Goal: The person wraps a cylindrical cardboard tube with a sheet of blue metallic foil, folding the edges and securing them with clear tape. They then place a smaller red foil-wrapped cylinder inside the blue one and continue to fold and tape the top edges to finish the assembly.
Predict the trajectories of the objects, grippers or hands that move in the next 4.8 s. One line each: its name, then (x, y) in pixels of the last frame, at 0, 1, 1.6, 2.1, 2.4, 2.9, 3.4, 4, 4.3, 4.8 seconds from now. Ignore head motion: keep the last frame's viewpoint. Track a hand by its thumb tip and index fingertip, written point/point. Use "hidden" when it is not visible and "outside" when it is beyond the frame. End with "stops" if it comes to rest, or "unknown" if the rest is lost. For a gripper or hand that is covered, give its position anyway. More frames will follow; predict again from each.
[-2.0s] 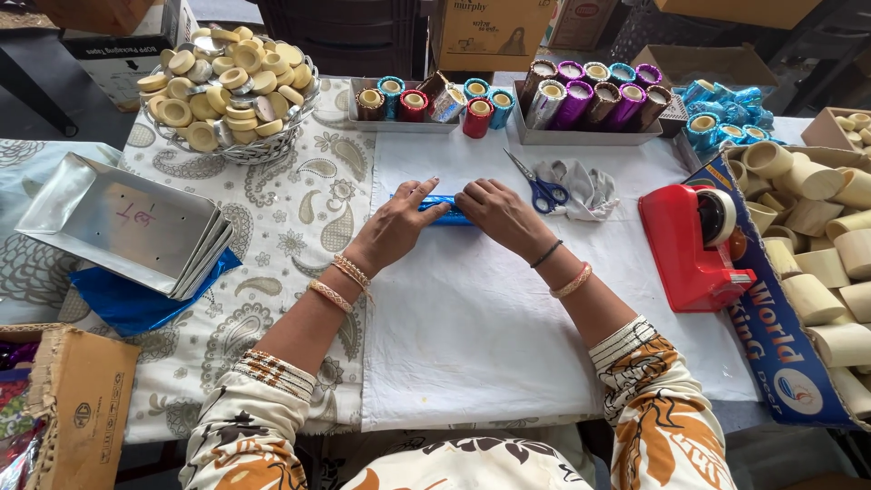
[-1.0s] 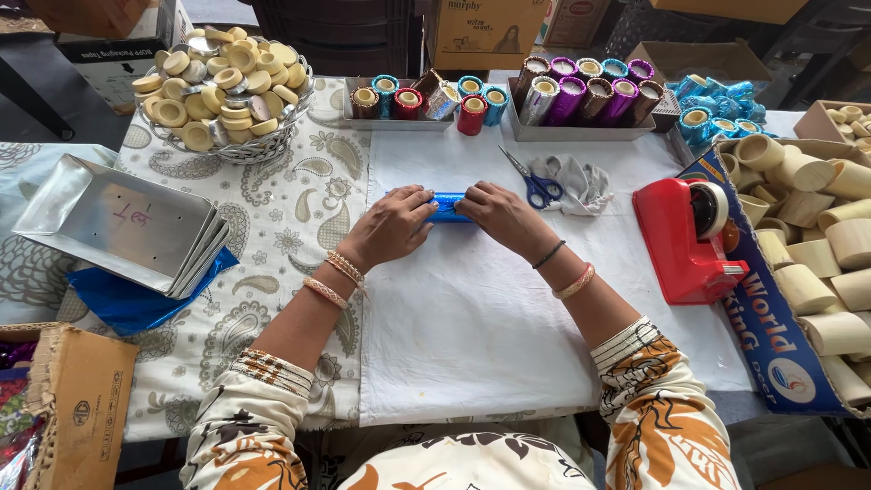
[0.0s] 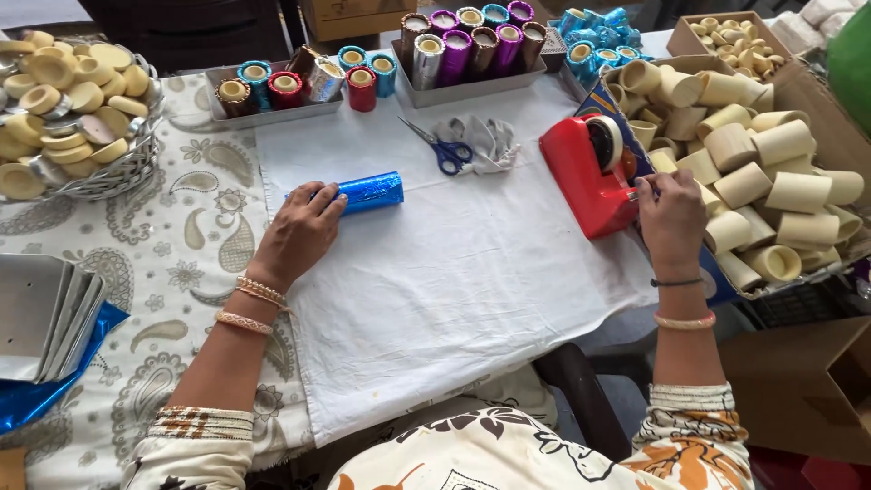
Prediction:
piece of clear tape: hidden (636, 198) (626, 223) (489, 197) (392, 179) (367, 192) (377, 186) (389, 179) (395, 176) (388, 162)
right hand: (641, 179)/(649, 184) (640, 189)/(646, 187) (628, 216)/(630, 216) (473, 218)/(466, 205) (392, 188)/(391, 177) (367, 191)/(378, 187) (360, 193)/(379, 183) (377, 194)/(388, 170) (398, 184)/(401, 171) (392, 170)/(382, 158)

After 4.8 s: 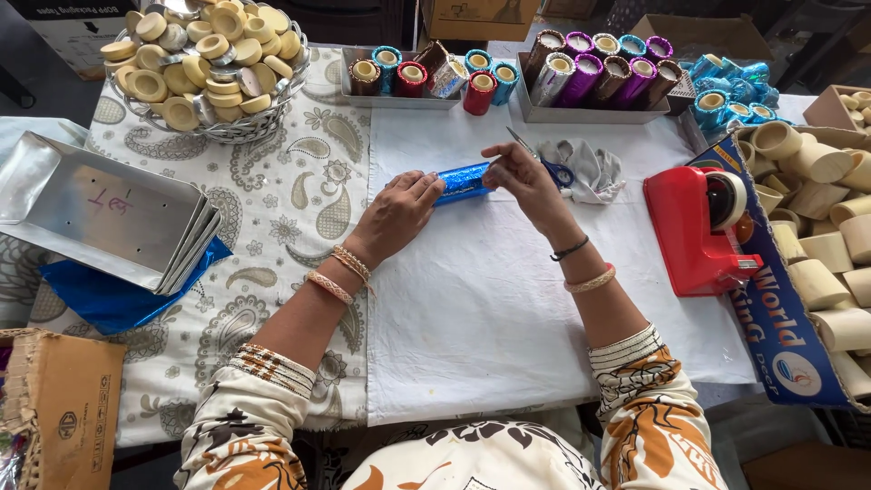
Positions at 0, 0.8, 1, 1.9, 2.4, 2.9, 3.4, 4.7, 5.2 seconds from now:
piece of clear tape: (490, 161) (444, 173) (453, 166) (456, 165) (456, 167) (458, 169) (457, 170) hidden hidden
left hand: (430, 203)/(438, 182) (437, 202)/(440, 190) (436, 171)/(445, 162) (451, 167)/(449, 164) (449, 176)/(445, 176) (453, 174)/(446, 170) (454, 179)/(446, 172) (429, 185)/(432, 172) (457, 200)/(438, 179)
right hand: (492, 169)/(485, 156) (458, 187)/(465, 153) (457, 187)/(466, 152) (466, 188)/(467, 152) (472, 180)/(469, 157) (466, 183)/(466, 158) (456, 191)/(463, 161) (461, 194)/(457, 180) (514, 146)/(513, 149)

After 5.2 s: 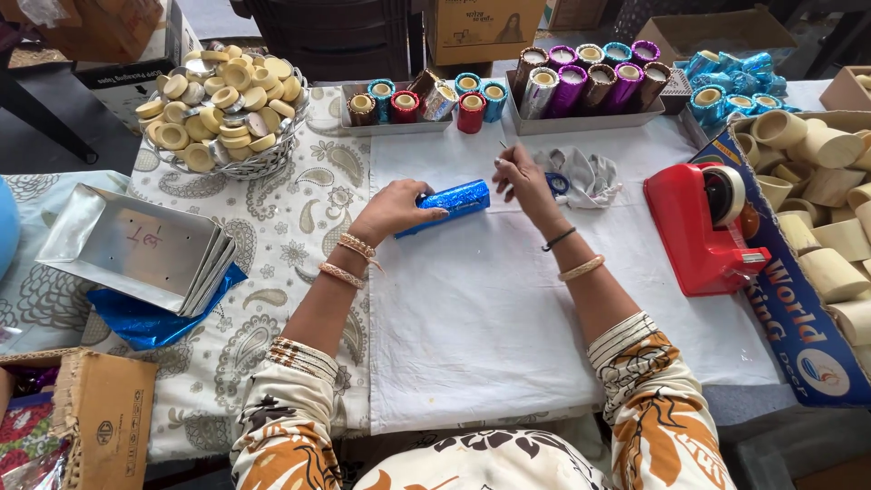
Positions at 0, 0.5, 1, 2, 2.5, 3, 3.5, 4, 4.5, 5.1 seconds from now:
blue foil-wrapped tube: (441, 207) (454, 185) (447, 191) (447, 205) (448, 200) stops
left hand: (446, 217)/(429, 198) (450, 208)/(447, 179) (453, 216)/(444, 178) (450, 231)/(456, 186) (445, 209)/(451, 181) (447, 194)/(449, 182) (438, 187)/(441, 170) (435, 186)/(438, 179) (443, 193)/(444, 175) (446, 186)/(444, 179)
right hand: (499, 161)/(500, 163) (464, 198)/(475, 162) (454, 209)/(456, 165) (457, 213)/(459, 186) (457, 203)/(464, 179) (459, 214)/(470, 195) (453, 216)/(456, 202) (454, 208)/(462, 195) (456, 207)/(459, 193) (451, 197)/(462, 161)

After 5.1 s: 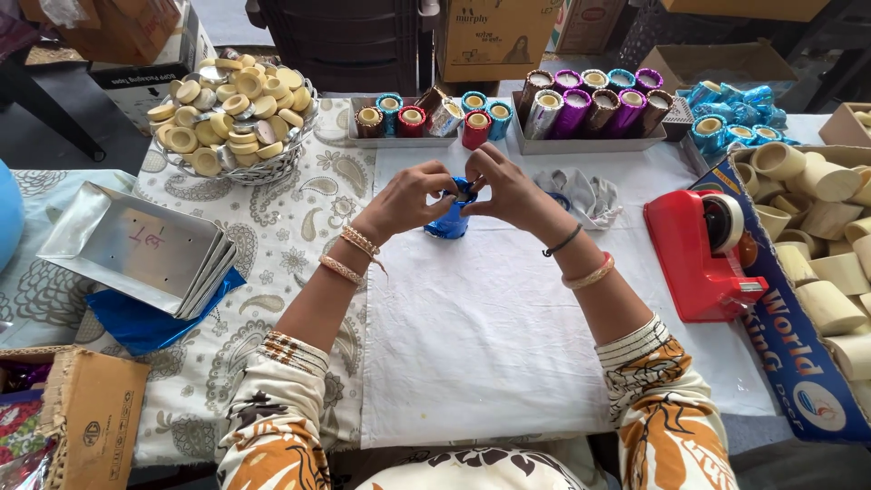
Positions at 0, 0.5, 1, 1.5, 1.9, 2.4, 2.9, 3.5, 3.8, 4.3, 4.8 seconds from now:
blue foil-wrapped tube: (450, 211) (454, 209) (456, 208) (453, 212) (451, 201) (454, 192) stops
left hand: (453, 201)/(451, 194) (455, 201)/(455, 193) (452, 200)/(456, 188) (454, 195)/(452, 182) (453, 177)/(445, 168) (451, 168)/(447, 162) (456, 168)/(447, 165) (456, 194)/(455, 181) (456, 194)/(461, 180) (455, 190)/(456, 170) (455, 164)/(451, 162)
right hand: (458, 213)/(470, 178) (466, 183)/(462, 178) (468, 172)/(470, 171) (459, 190)/(462, 178) (459, 175)/(461, 167) (467, 169)/(467, 162) (468, 192)/(465, 179) (467, 186)/(464, 175) (472, 190)/(467, 170) (470, 189)/(464, 178) (473, 149)/(466, 145)

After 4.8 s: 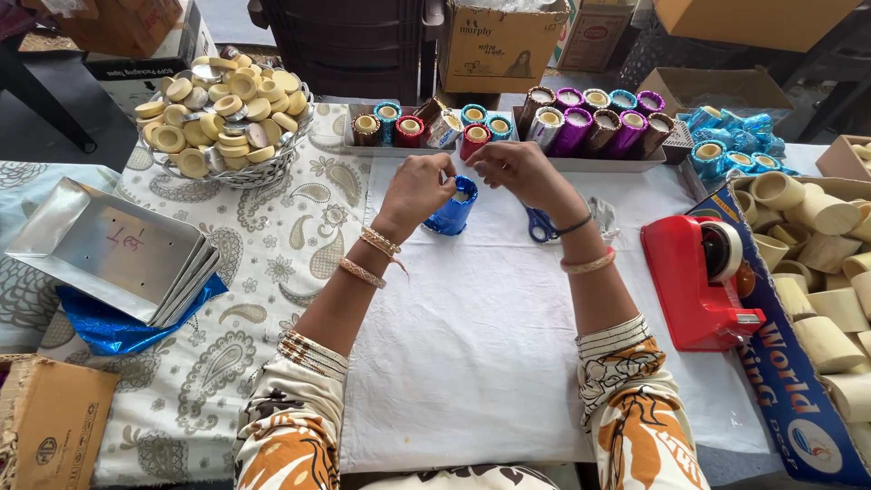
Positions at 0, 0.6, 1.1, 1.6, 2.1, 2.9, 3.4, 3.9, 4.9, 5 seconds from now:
left hand: (457, 181)/(453, 179) (452, 179)/(450, 173) (460, 185)/(451, 179) (454, 176)/(452, 168) (453, 210)/(451, 191) (456, 215)/(457, 202) (453, 217)/(457, 202) (450, 216)/(454, 201) stops
right hand: (476, 168)/(469, 163) (461, 186)/(465, 177) (461, 186)/(462, 173) (468, 213)/(463, 192) (464, 209)/(464, 193) (467, 209)/(463, 197) (470, 211)/(467, 197) (469, 205)/(460, 184) (469, 204)/(460, 194) (467, 205)/(458, 193)

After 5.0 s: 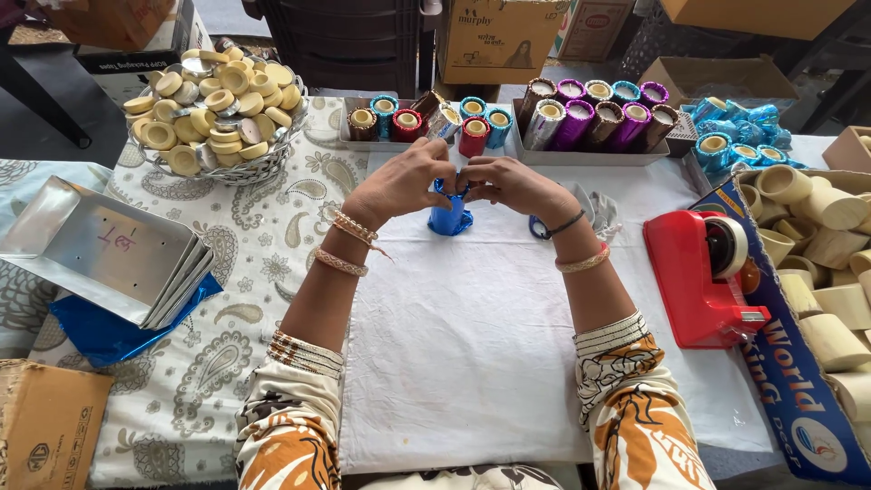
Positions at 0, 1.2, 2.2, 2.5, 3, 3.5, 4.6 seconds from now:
blue foil-wrapped tube: (448, 208) (453, 213) (451, 208) (452, 210) (445, 180) (456, 177) (450, 211)
left hand: (450, 213)/(448, 193) (447, 182)/(444, 182) (458, 214)/(445, 191) (456, 220)/(450, 182) (439, 181)/(437, 149) (444, 210)/(451, 163) (453, 216)/(458, 182)
right hand: (464, 201)/(455, 189) (453, 184)/(463, 172) (463, 207)/(462, 192) (464, 202)/(463, 188) (480, 164)/(471, 143) (469, 197)/(464, 135) (463, 214)/(463, 191)

